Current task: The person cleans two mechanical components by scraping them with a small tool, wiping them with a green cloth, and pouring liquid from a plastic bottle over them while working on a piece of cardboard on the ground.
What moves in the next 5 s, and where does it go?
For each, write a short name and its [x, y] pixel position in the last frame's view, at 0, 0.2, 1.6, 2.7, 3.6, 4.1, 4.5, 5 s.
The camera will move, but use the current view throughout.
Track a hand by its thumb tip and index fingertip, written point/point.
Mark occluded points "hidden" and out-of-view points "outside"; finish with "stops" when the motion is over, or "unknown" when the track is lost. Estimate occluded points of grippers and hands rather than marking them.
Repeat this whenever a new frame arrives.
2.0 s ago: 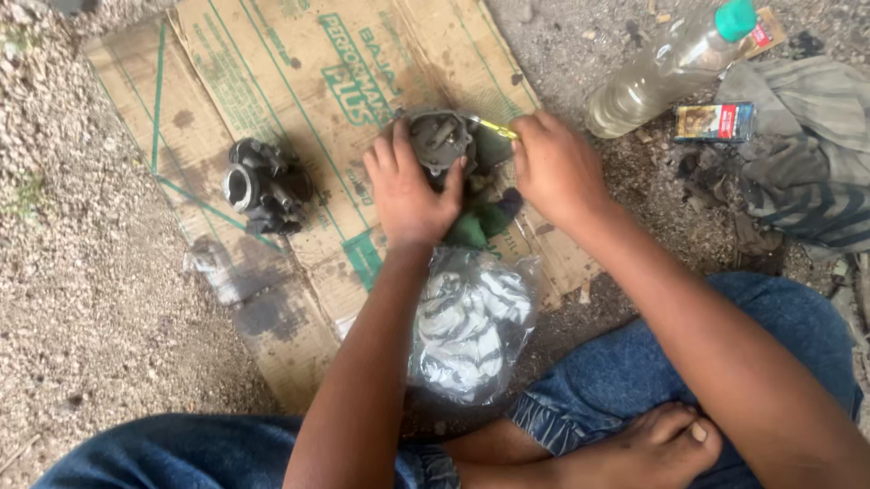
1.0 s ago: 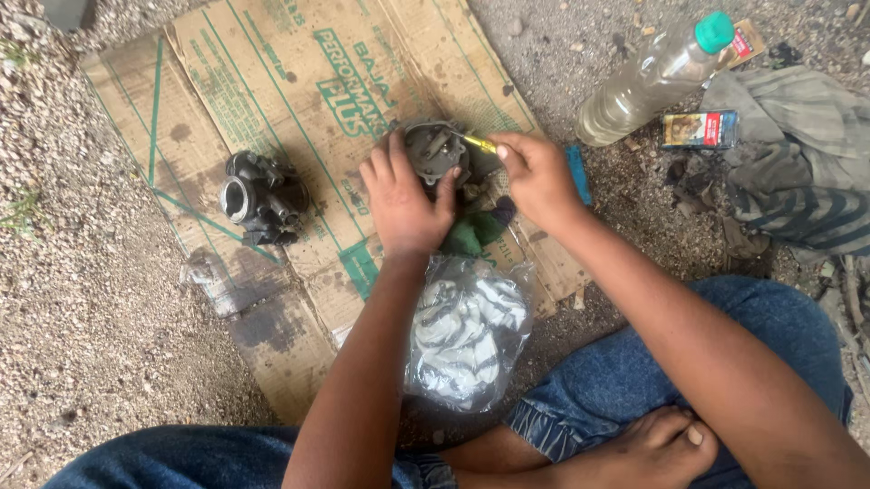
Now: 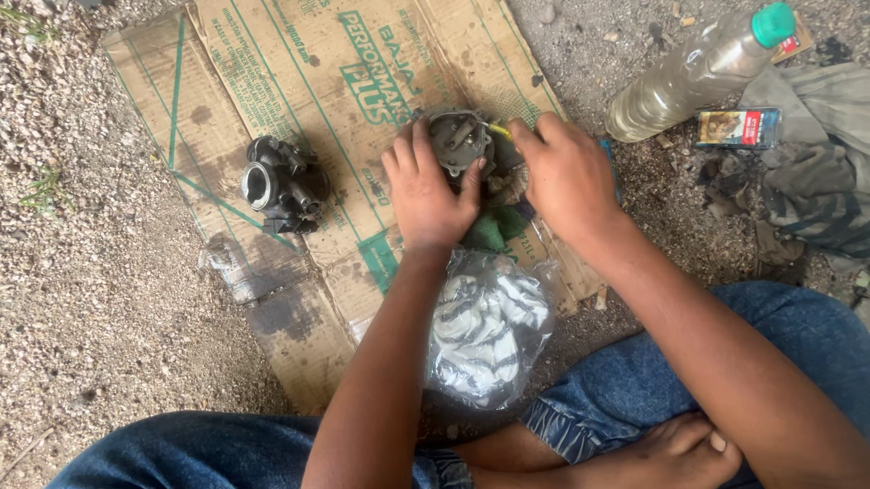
small yellow screwdriver: [502, 130] [506, 139] [573, 214] [591, 268] stops
clear plastic bottle with green cap: [693, 77] [693, 77] [693, 77] [662, 54] [561, 215] stops
left hand: [478, 164]/[419, 118] [480, 162]/[419, 116] [448, 232]/[453, 213] [462, 195]/[405, 119] [472, 197]/[415, 110] stops
right hand: [533, 158]/[517, 125] [525, 162]/[520, 131] [576, 200]/[557, 187] [614, 99]/[661, 44] [545, 203]/[539, 193] [549, 200]/[539, 195] stops

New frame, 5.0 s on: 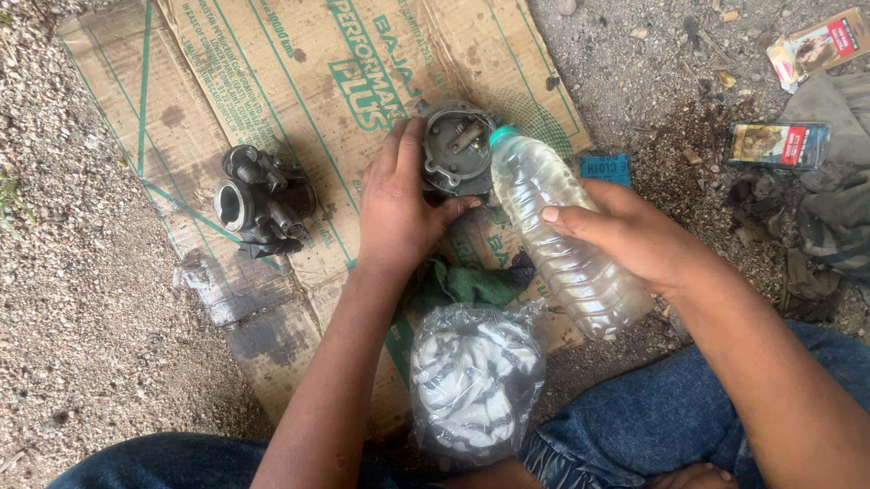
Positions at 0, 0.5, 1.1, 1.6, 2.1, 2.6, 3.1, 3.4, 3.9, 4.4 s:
round grey metal housing: [458, 149] [458, 149] [460, 148] [460, 148] [460, 149] [459, 148] [456, 144] [429, 105] [390, 63] [415, 80]
clear plastic bottle with green cap: [568, 234] [570, 233] [576, 232] [577, 232] [586, 232] [597, 232] [685, 130] [741, 84] [719, 84] [719, 84]
left hand: [474, 208]/[415, 116] [474, 209]/[415, 117] [473, 209]/[416, 117] [473, 209]/[415, 118] [474, 208]/[415, 119] [473, 209]/[415, 119] [476, 196]/[414, 123] [465, 160]/[380, 93] [447, 146]/[327, 59] [456, 152]/[349, 60]
right hand: [553, 218]/[544, 206] [554, 218]/[549, 204] [560, 219]/[558, 204] [561, 218]/[555, 203] [570, 218]/[562, 200] [577, 215]/[565, 204] [675, 177]/[670, 105] [688, 120]/[762, 55] [702, 145]/[809, 80] [494, 297]/[481, 257]

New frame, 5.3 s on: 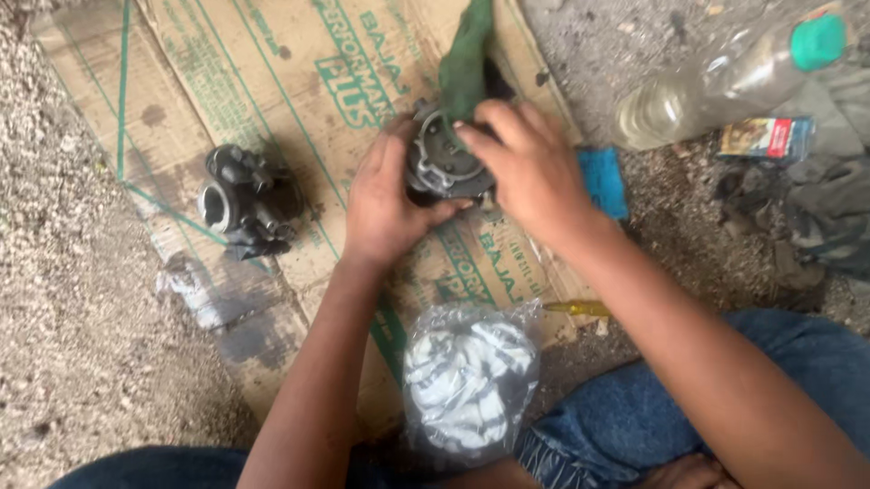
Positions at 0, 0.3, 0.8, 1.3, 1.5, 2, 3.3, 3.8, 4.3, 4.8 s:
round grey metal housing: [453, 152] [452, 149] [435, 160] [446, 157] [455, 155] [443, 167] [415, 169] [383, 146] [401, 178] [415, 175]
small yellow screwdriver: [582, 308] [582, 308] [582, 308] [582, 308] [582, 308] [582, 308] [582, 308] [582, 308] [582, 308] [587, 289]
green and purple cloth: [469, 68] [478, 84] [440, 84] [426, 111] [432, 120] [443, 113] [423, 182] [761, 230] [573, 287] [480, 248]
left hand: [457, 210]/[413, 122] [459, 205]/[411, 119] [453, 199]/[411, 120] [461, 199]/[416, 110] [467, 204]/[414, 119] [464, 201]/[416, 121] [443, 205]/[385, 144] [315, 161]/[371, 154] [357, 155]/[393, 186] [409, 162]/[387, 142]
right hand: [492, 162]/[459, 129] [505, 172]/[481, 137] [451, 157]/[429, 136] [503, 163]/[497, 180] [529, 112]/[510, 112] [479, 182]/[477, 182] [498, 205]/[456, 198] [696, 123]/[676, 117] [537, 197]/[530, 161] [513, 291]/[511, 283]

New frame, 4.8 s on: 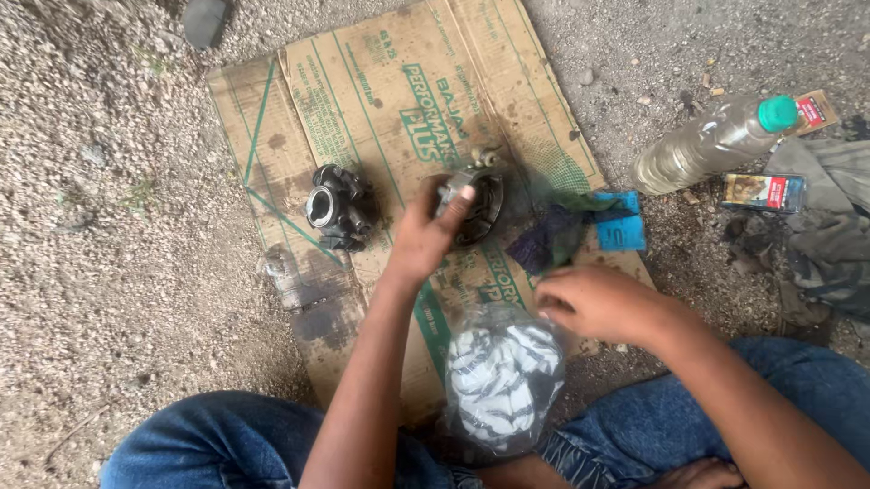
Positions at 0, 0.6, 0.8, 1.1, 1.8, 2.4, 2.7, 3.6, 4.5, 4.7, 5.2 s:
round grey metal housing: [470, 204] [448, 208] [457, 208] [478, 230] [480, 220] [491, 214] [496, 220] [475, 184] [490, 217] [495, 218] [480, 214]
small yellow screwdriver: [616, 316] [620, 303] [641, 263] [530, 219] [516, 223] hidden hidden [572, 192] [608, 268] [599, 341] [599, 341]
green and purple cloth: [560, 234] [560, 234] [560, 234] [560, 234] [560, 234] [560, 234] [560, 234] [560, 234] [560, 234] [560, 234] [468, 176]
left hand: [467, 191]/[449, 176] [445, 186]/[426, 201] [455, 188]/[434, 203] [478, 199]/[458, 216] [485, 211]/[457, 222] [499, 215]/[467, 220] [498, 216]/[473, 216] [456, 180]/[447, 178] [468, 255]/[476, 199] [467, 238]/[458, 185] [494, 254]/[454, 170]
right hand: [547, 315]/[545, 310] [617, 328]/[628, 318] [647, 283]/[638, 263] [546, 241]/[537, 226] [544, 249]/[534, 230] [544, 276]/[535, 268] [541, 268]/[528, 248] [609, 212]/[600, 192] [601, 295]/[590, 284] [597, 288]/[597, 269] [491, 204]/[492, 186]

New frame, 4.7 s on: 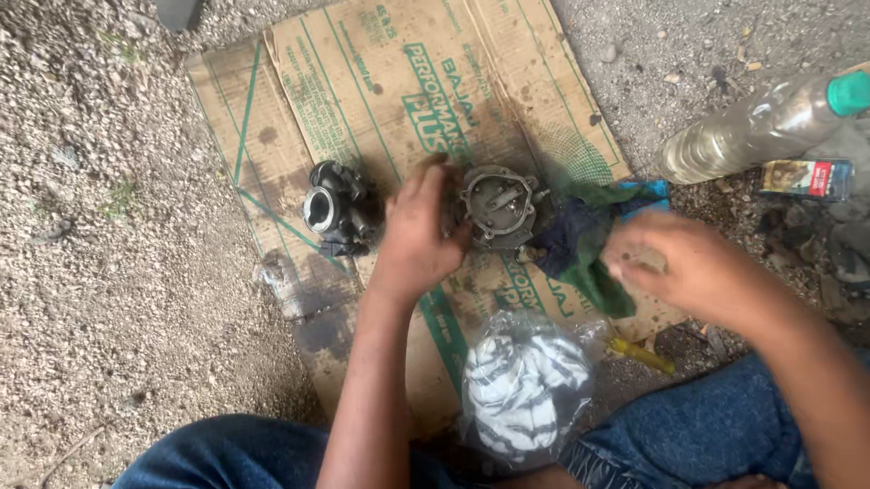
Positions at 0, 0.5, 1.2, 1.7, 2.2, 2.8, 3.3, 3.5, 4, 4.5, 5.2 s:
round grey metal housing: [499, 206] [481, 202] [489, 191] [485, 199] [481, 191] [483, 201] [482, 192] [477, 195] [474, 180] [457, 160] [461, 181]
small yellow screwdriver: [635, 353] [635, 353] [635, 353] [635, 353] [635, 353] [635, 353] [635, 353] [635, 353] [635, 353] [609, 316] [509, 241]
green and purple cloth: [582, 244] [473, 174] [441, 189] [622, 154] [518, 176] [540, 116] [488, 213] [511, 255] [512, 278] stops
left hand: [469, 230]/[457, 172] [498, 244]/[451, 154] [487, 233]/[436, 156] [497, 242]/[436, 154] [501, 239]/[445, 162] [502, 244]/[439, 156] [484, 227]/[423, 148] [494, 237]/[427, 151] [503, 211]/[419, 156] [463, 185]/[398, 152] [460, 204]/[423, 138]
right hand: [609, 277]/[608, 256] [493, 190]/[494, 170] [439, 207]/[443, 180] [625, 139]/[620, 142] [523, 234]/[530, 209] [528, 165]/[544, 154] [489, 279]/[497, 260] [516, 238]/[511, 228] [597, 290]/[572, 278] [610, 323]/[612, 283] [517, 252]/[502, 222]

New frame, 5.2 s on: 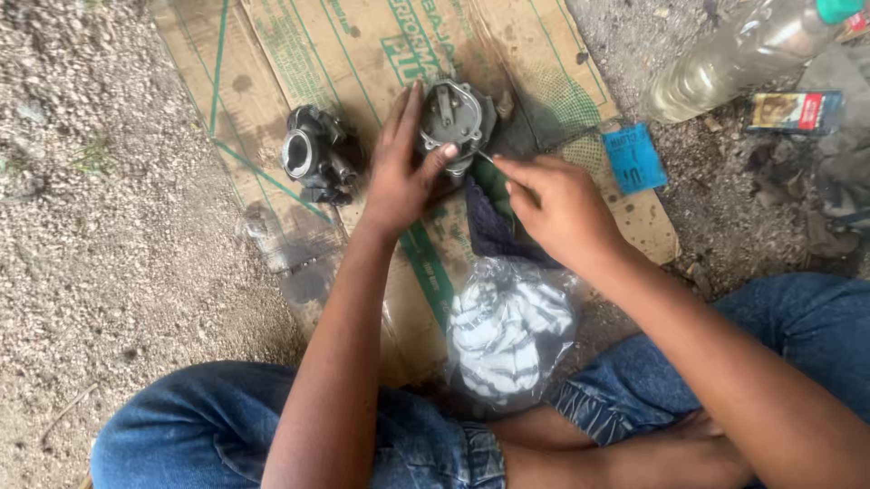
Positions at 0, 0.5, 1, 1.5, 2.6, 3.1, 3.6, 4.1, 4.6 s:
small yellow screwdriver: [498, 163] [492, 147] [496, 153] [490, 155] [495, 153] [495, 158] [526, 114] [516, 164] [508, 168]
right hand: [511, 188]/[496, 158] [519, 164]/[499, 150] [526, 163]/[506, 158] [509, 180]/[497, 160] [511, 173]/[503, 155] [509, 178]/[503, 161] [530, 126]/[523, 105] [518, 172]/[520, 160] [505, 183]/[511, 169]

